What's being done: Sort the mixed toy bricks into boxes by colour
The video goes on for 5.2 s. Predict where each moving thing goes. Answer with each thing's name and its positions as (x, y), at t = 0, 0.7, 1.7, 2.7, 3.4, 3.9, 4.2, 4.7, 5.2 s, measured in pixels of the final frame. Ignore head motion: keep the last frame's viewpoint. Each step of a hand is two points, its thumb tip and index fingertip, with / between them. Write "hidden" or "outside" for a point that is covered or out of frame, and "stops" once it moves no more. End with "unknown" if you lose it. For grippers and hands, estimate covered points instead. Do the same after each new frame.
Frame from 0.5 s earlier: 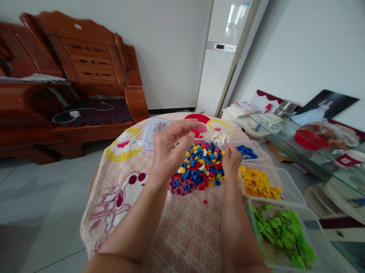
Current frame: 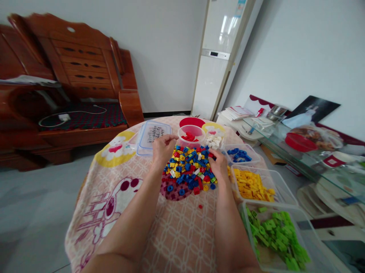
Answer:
left hand: (174, 140)/(179, 139) (180, 146)/(183, 146) stops
right hand: (210, 157)/(206, 151) (204, 158)/(205, 153) (230, 154)/(228, 149) (229, 154)/(226, 149) (216, 157)/(214, 156) (218, 155)/(216, 153) (228, 155)/(228, 149) (215, 154)/(211, 153) (206, 158)/(204, 159)

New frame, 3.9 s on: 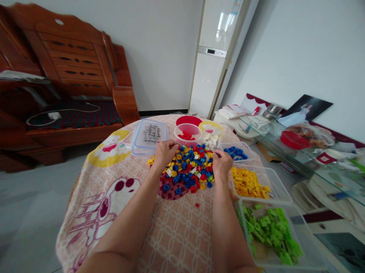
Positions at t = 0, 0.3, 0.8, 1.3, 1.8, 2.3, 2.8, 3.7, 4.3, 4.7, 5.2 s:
small blue brick: hidden hidden hidden hidden hidden hidden (200, 154) (225, 151) hidden hidden hidden
right hand: (215, 154)/(213, 151) (225, 153)/(225, 148) (211, 153)/(208, 151) (203, 157)/(201, 157) (216, 150)/(216, 150) (223, 151)/(222, 146) (203, 156)/(197, 156) (221, 152)/(221, 146) (201, 155)/(198, 158) (201, 155)/(197, 157) (207, 152)/(204, 153)

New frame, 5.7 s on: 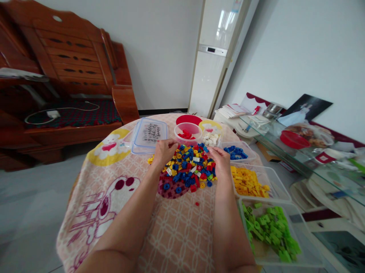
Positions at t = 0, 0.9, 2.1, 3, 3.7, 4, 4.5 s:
right hand: (209, 148)/(208, 148) (204, 154)/(202, 155) (216, 142)/(220, 147) (203, 163)/(198, 163) (228, 150)/(230, 146) (216, 149)/(214, 147) (199, 165)/(198, 166)

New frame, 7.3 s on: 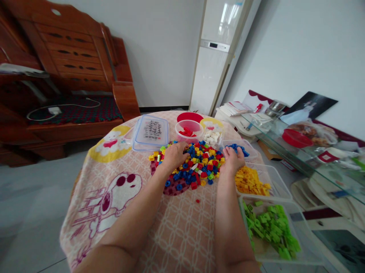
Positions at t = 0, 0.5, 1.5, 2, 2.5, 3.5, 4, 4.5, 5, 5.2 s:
small blue brick: hidden (191, 141) (216, 143) hidden hidden hidden hidden hidden hidden hidden
small blue brick: hidden hidden hidden hidden hidden (191, 153) (198, 149) (236, 147) hidden hidden
left hand: (187, 154)/(189, 148) (194, 144)/(191, 143) (189, 148)/(193, 145) (189, 146)/(192, 147) (188, 148)/(189, 146) (192, 153)/(194, 152) (197, 152)/(201, 148) (194, 153)/(198, 148) (194, 153)/(197, 151) (196, 149)/(198, 148)
right hand: (231, 146)/(236, 147) (202, 144)/(201, 147) (213, 144)/(214, 147) (230, 149)/(238, 148) (224, 148)/(224, 145) (208, 148)/(206, 147) (199, 148)/(198, 147) (230, 146)/(238, 143) (226, 146)/(226, 142) (210, 145)/(207, 144)

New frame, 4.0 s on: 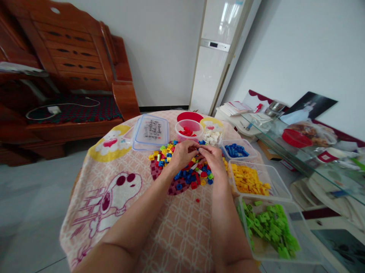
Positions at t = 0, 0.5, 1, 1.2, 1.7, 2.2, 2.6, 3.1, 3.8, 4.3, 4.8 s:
small blue brick: (198, 149) (236, 147) hidden hidden hidden hidden hidden hidden hidden hidden hidden
small blue brick: hidden hidden hidden (198, 147) (212, 144) hidden hidden hidden hidden hidden hidden
small blue brick: hidden hidden hidden hidden hidden hidden hidden hidden (198, 156) (202, 150) (231, 147)
left hand: (197, 151)/(201, 148) (194, 153)/(198, 148) (194, 153)/(197, 151) (196, 149)/(198, 147) (196, 151)/(198, 151) (199, 162)/(201, 159) (197, 159)/(202, 158) (199, 160)/(202, 161) (199, 158)/(199, 156) (201, 153)/(201, 152) (202, 156)/(206, 153)
right hand: (199, 148)/(198, 147) (230, 146)/(238, 142) (226, 146)/(225, 142) (209, 145)/(207, 144) (212, 146)/(214, 141) (226, 146)/(232, 142) (223, 146)/(226, 141) (220, 146)/(222, 140) (209, 147)/(206, 146) (205, 148)/(203, 146) (228, 145)/(233, 144)

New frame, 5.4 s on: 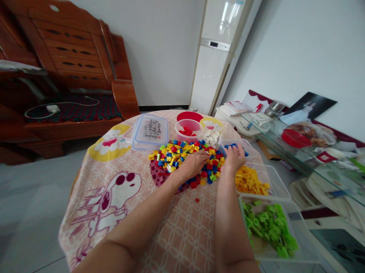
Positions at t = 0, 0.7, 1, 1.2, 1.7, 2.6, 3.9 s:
left hand: (205, 160)/(211, 161) (189, 146)/(194, 137) (188, 146)/(193, 137) (189, 147)/(195, 138) (193, 153)/(202, 147) (189, 147)/(195, 139) (185, 139)/(183, 131)
right hand: (229, 147)/(238, 144) (225, 146)/(231, 142) (217, 144)/(221, 139) (217, 145)/(220, 140) stops

